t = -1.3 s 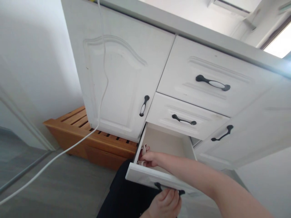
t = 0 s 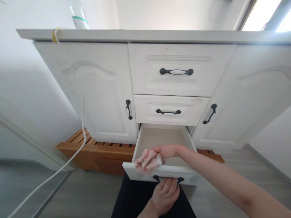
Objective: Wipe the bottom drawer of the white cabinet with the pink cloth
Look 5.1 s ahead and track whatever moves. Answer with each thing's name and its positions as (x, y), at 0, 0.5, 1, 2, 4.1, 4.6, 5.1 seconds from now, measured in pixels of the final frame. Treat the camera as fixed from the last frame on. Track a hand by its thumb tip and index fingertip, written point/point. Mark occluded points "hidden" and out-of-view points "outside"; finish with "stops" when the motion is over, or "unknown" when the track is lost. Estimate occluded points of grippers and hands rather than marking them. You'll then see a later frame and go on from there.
pink cloth: hidden (246, 205) (220, 177) (152, 132) (143, 143) (155, 147) (161, 149)
white drawer with black handle: (165, 174) (168, 172) (166, 147) (164, 135) stops
left hand: (176, 190)/(179, 187) (175, 188)/(179, 185) (172, 161)/(173, 156) (158, 194)/(162, 175) (154, 186)/(153, 179) (154, 188)/(152, 179) (155, 189)/(154, 179)

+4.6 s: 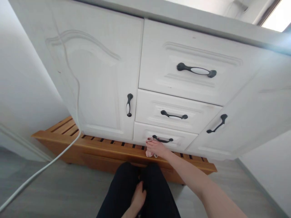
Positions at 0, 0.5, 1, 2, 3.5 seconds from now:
pink cloth: (151, 150) (157, 152) (175, 153) (186, 178) (176, 193)
left hand: (143, 193)/(142, 182) (145, 193)/(144, 182) (144, 194)/(141, 184) (144, 197)/(144, 181) outside/(190, 202)
right hand: (148, 152)/(146, 147) (155, 150)/(154, 149) (173, 153)/(170, 153) (189, 176)/(186, 169) (193, 202)/(172, 196)

